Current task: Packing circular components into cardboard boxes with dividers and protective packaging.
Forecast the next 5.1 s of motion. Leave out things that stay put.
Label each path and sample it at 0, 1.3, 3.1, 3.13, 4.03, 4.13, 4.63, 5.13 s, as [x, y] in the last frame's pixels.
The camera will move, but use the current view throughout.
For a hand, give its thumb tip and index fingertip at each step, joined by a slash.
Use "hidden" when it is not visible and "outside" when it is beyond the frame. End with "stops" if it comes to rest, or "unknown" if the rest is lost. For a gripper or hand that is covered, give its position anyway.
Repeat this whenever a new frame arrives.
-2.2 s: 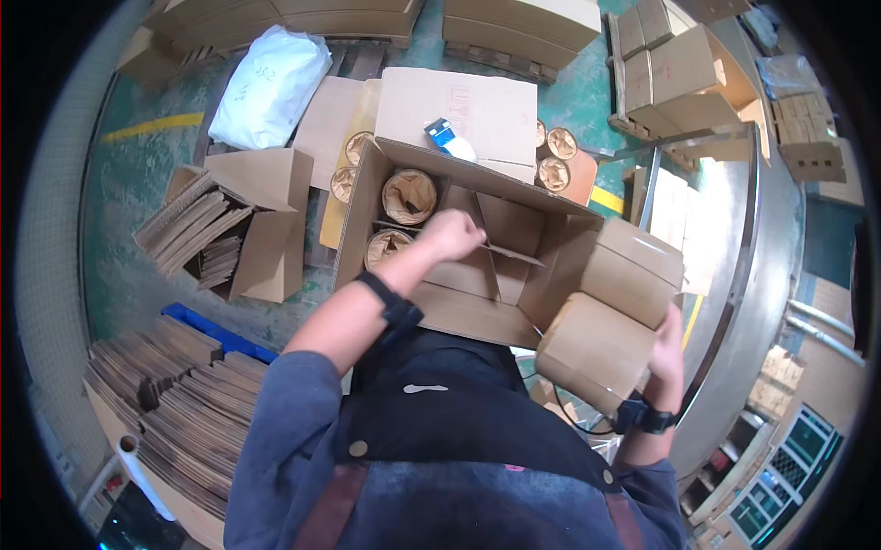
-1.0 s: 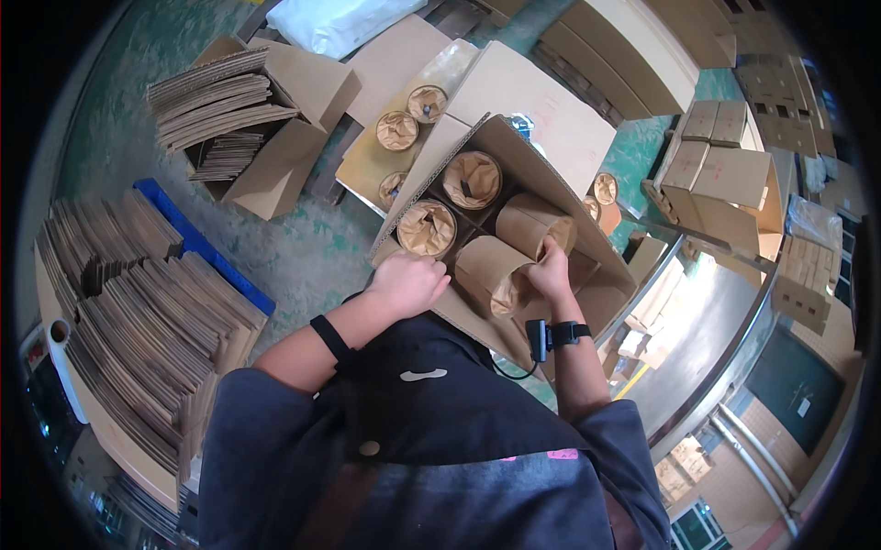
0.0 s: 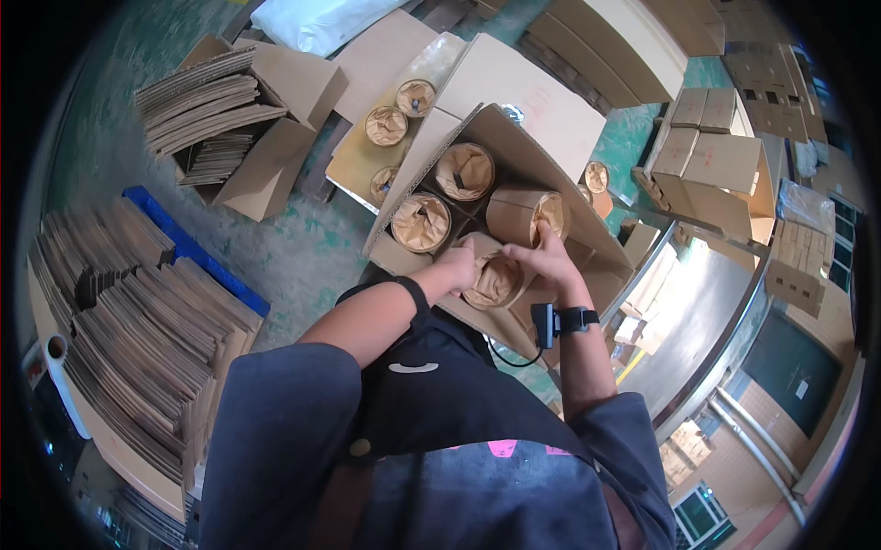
open cardboard box: [493, 231] [493, 231] [475, 255] [476, 257] [514, 244] stops
cardboard divider grid: [471, 217] [514, 249] [464, 236] [462, 236] [497, 236] stops
paper-wrapped cylinder: [489, 274] [491, 268] [475, 255] stops
paper-wrapped cylinder: [584, 195] [584, 195] [640, 249] [648, 255] [570, 258] stops
paper-wrapped cylinder: hidden [588, 228] [587, 282] [594, 289] [517, 303] [518, 299] [512, 309] [502, 316]
left hand: [467, 276]/[465, 237] [499, 262]/[507, 225] [502, 248]/[491, 225] [501, 247]/[492, 223] [433, 311]/[439, 283] [482, 313]/[468, 278] [519, 304]/[512, 282] [518, 309]/[511, 287]
right hand: [508, 250]/[523, 233] [514, 259]/[522, 244] [616, 270]/[627, 258] [625, 280]/[636, 267] [553, 287]/[557, 272] [555, 288]/[559, 273] [538, 285]/[549, 261] [551, 268]/[559, 265]

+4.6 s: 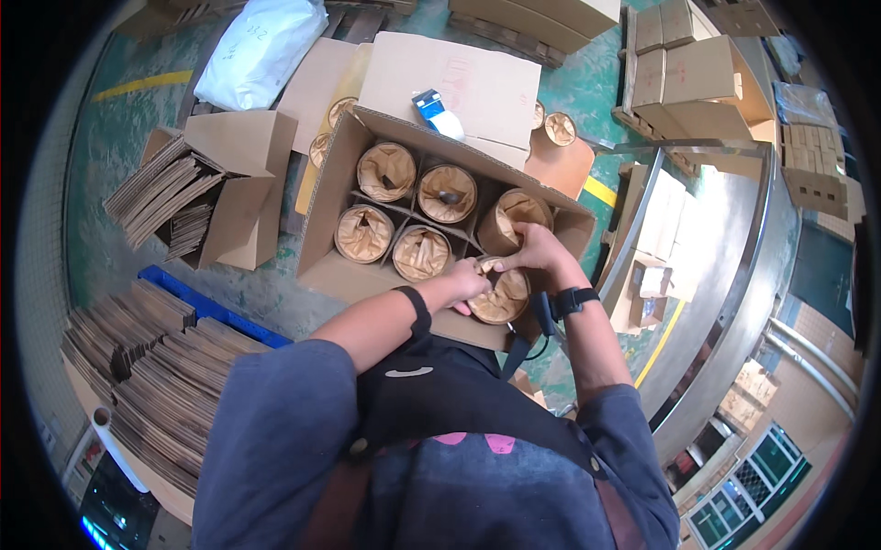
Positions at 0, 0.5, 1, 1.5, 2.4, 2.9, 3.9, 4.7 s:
open cardboard box: [443, 227] [443, 227] [443, 227] [443, 227] [443, 227] [443, 234] [488, 424] [494, 512]
cardboard divider grid: [435, 224] [435, 224] [435, 224] [435, 224] [435, 224] [438, 223] [487, 414] [488, 508]
paper-wrapped cylinder: [385, 172] [385, 172] [385, 172] [385, 172] [385, 172] [389, 168] [521, 369] [523, 493]
paper-wrapped cylinder: [363, 234] [363, 234] [363, 234] [363, 234] [363, 234] [364, 230] [464, 363] [494, 467]
paper-wrapped cylinder: [447, 194] [447, 194] [447, 194] [447, 194] [447, 194] [450, 193] [509, 411] [499, 516]
paper-wrapped cylinder: [421, 254] [421, 254] [421, 254] [421, 254] [421, 254] [424, 252] [463, 417] [473, 500]
paper-wrapped cylinder: [516, 220] [517, 221] [520, 214] [517, 221] [506, 221] [512, 222] [502, 452] [475, 537]
paper-wrapped cylinder: [497, 293] [484, 302] [486, 282] [479, 289] [493, 285] [474, 270] [449, 436] [447, 520]
left hand: [488, 288]/[481, 266] [478, 294]/[473, 272] [481, 276]/[472, 269] [476, 287]/[458, 272] [484, 277]/[469, 259] [326, 205]/[316, 187] [491, 345]/[488, 335] [533, 485]/[531, 480]
right hand: [498, 262]/[509, 233] [508, 241]/[519, 234] [508, 229]/[518, 218] [496, 238]/[517, 226] [512, 246]/[523, 233] [529, 291]/[539, 295] [452, 483]/[446, 483] outside

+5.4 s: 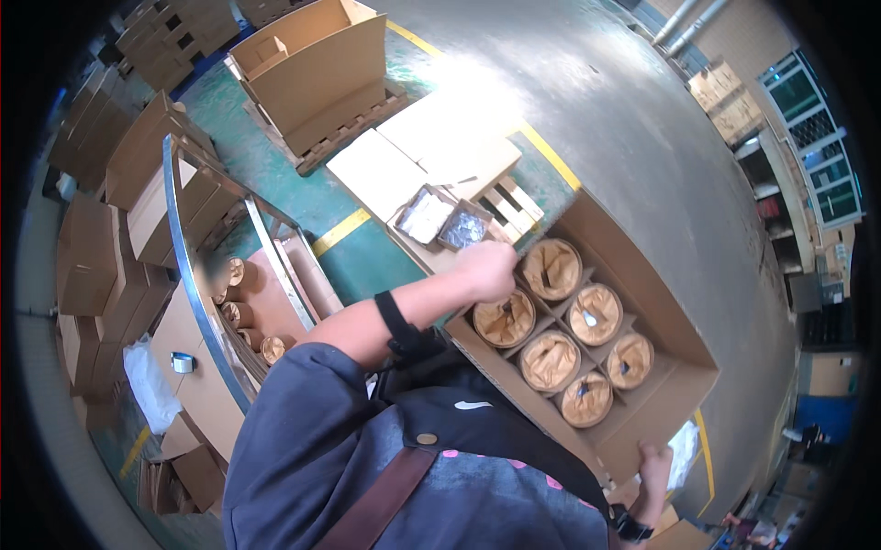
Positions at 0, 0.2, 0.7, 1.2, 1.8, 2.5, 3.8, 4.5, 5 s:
open cardboard box: [578, 337] [536, 229] [457, 166] [442, 175] [444, 191] stops
cardboard divider grid: [574, 340] [529, 242] [448, 187] [431, 178] [441, 181] stops
paper-wrapped cylinder: [552, 269] [481, 186] [393, 161] [402, 143] [425, 145] stops
paper-wrapped cylinder: [504, 318] [454, 246] [383, 218] [375, 179] [396, 169] stops
paper-wrapped cylinder: [595, 313] [541, 210] [449, 162] [443, 160] [454, 169] stops
paper-wrapped cylinder: [551, 362] [517, 271] [447, 213] [419, 195] [427, 194] stops
paper-wrapped cylinder: [629, 360] [595, 240] [503, 166] [479, 183] [484, 198] stops
paper-wrapped cylinder: [586, 400] [570, 294] [502, 216] [458, 217] stops
small white packet: hidden hidden hidden hidden hidden hidden hidden [587, 272] [499, 188]
left hand: [499, 278]/[497, 275] [422, 205]/[414, 207] [336, 175]/[334, 179] [364, 142]/[360, 145] [477, 199]/[486, 200] [503, 254]/[494, 237] [506, 259]/[502, 253] [505, 275]/[502, 266] [539, 290]/[529, 283]
right hand: [647, 442]/[648, 437] [648, 313]/[641, 311] [552, 186]/[554, 190] [502, 235]/[508, 249] [547, 304]/[544, 307] [520, 257]/[517, 256] [513, 275]/[518, 259] [599, 255]/[575, 262] [488, 181]/[484, 184]

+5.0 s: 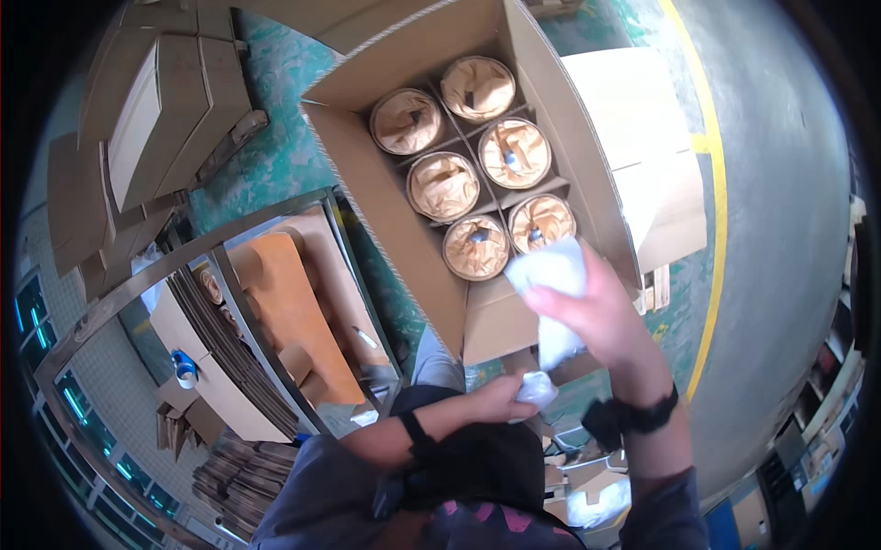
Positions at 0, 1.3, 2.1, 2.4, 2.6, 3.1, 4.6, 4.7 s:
small white packet: [553, 296] [490, 82] stops
small white packet: [537, 390] [421, 118] stops
small white packet: hidden hidden hidden [539, 312] [555, 343] [578, 207] [544, 155] [544, 155]
small white packet: hidden hidden hidden hidden [507, 327] hidden [458, 180] [458, 180]
left hand: [532, 406]/[535, 378] [536, 416]/[534, 415] [498, 323]/[489, 283] [506, 318]/[503, 285] [532, 322]/[506, 287] [543, 309]/[529, 293] [520, 354]/[517, 330] [523, 338]/[513, 304]
right hand: [530, 294]/[537, 260] [656, 325]/[624, 336] [531, 278]/[534, 283] [549, 298]/[545, 298] [550, 351]/[560, 339] [602, 235]/[605, 202] [582, 386]/[569, 388] [547, 372]/[540, 363]

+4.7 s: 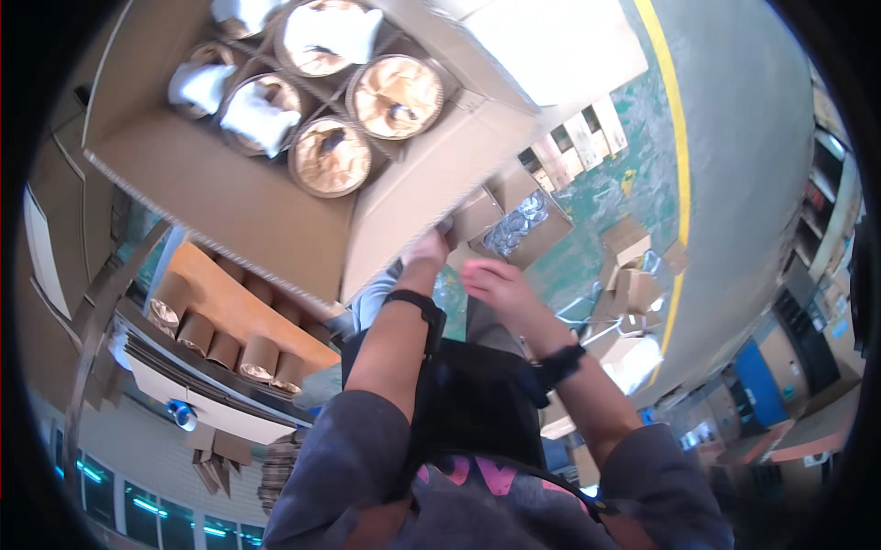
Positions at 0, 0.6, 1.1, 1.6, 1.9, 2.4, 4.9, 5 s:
small white packet: hidden [418, 230] [510, 310] [423, 101] [398, 103] stops
small white packet: hidden [427, 203] [481, 276] [255, 320] [206, 265] [332, 159] stops
left hand: [448, 239]/[422, 207] [425, 233]/[405, 199] [491, 330]/[494, 284] [227, 342]/[313, 275] [249, 273]/[310, 249] [282, 278]/[275, 247] [725, 302]/[716, 268] [710, 284]/[704, 249]
right hand: [476, 271]/[466, 264] [421, 243]/[422, 211] [499, 337]/[516, 264] [415, 111]/[429, 87] [256, 280]/[274, 206] [340, 176]/[353, 161] [766, 322]/[801, 290] [721, 350]/[757, 290]

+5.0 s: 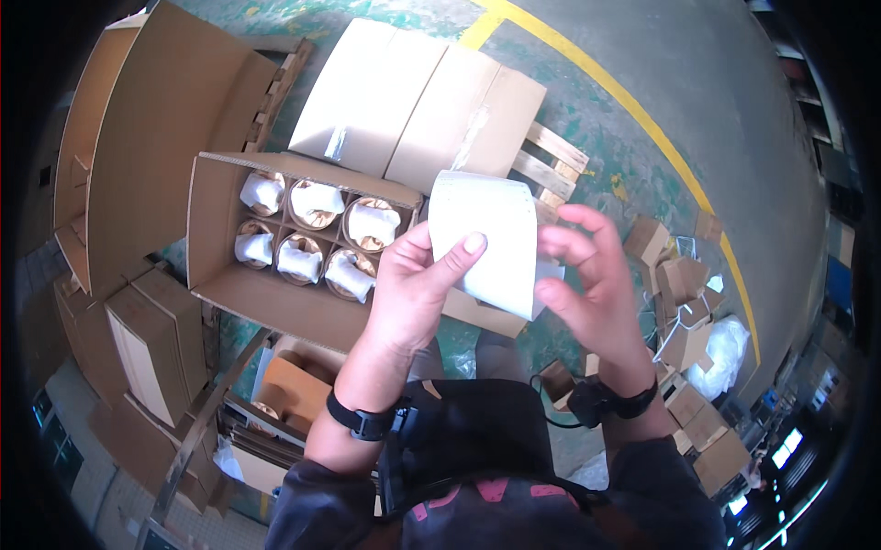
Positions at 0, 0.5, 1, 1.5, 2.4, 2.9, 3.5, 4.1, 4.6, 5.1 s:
long white label sheet: [485, 242] [368, 278] [299, 309] [281, 315] [206, 405] [241, 382] [220, 357] [247, 363] [240, 358] [241, 354]
left hand: [476, 241]/[479, 223] [335, 275]/[373, 262] [283, 334]/[319, 317] [290, 373]/[288, 343] [213, 433]/[229, 409] [234, 409]/[241, 394] [234, 370]/[235, 354] [243, 375]/[250, 361] [252, 371]/[248, 353] [232, 371]/[259, 350]
right hand: [542, 274]/[560, 211] [409, 306]/[389, 251] [290, 319]/[280, 315] [261, 172]/[254, 159] [208, 410]/[201, 406] [234, 286]/[233, 285] [224, 358]/[216, 350] [295, 271]/[290, 266] [244, 360]/[228, 341] [252, 354]/[239, 352]

